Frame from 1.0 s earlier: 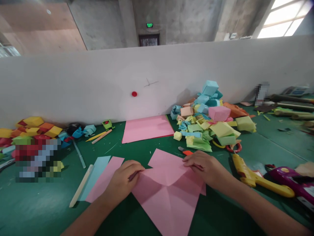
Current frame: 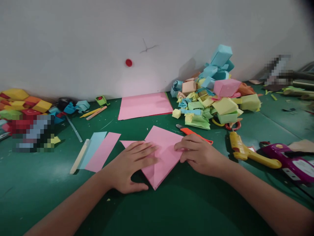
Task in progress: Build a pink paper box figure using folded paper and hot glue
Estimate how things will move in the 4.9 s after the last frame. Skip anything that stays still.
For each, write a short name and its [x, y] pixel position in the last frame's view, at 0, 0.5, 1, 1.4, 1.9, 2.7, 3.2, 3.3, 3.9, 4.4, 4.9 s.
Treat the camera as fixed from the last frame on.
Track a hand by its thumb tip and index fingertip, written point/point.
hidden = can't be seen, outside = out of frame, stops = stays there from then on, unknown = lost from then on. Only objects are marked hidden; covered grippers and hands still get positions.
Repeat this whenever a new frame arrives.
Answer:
left hand: [148, 187]/[161, 160] [152, 188]/[162, 164] [152, 186]/[162, 163] [151, 182]/[160, 162] [151, 180]/[162, 162] [151, 180]/[160, 164] [150, 180]/[160, 164] [150, 180]/[160, 164] [150, 175]/[161, 162] [148, 168]/[159, 160] [147, 169]/[157, 161]
right hand: [186, 152]/[183, 163] [183, 174]/[168, 171] [177, 189]/[161, 181] [175, 195]/[159, 183] [176, 198]/[158, 184] [175, 203]/[157, 184] [173, 203]/[154, 183] [173, 202]/[155, 183] [174, 202]/[157, 183] [173, 203]/[156, 184] [174, 204]/[153, 185]

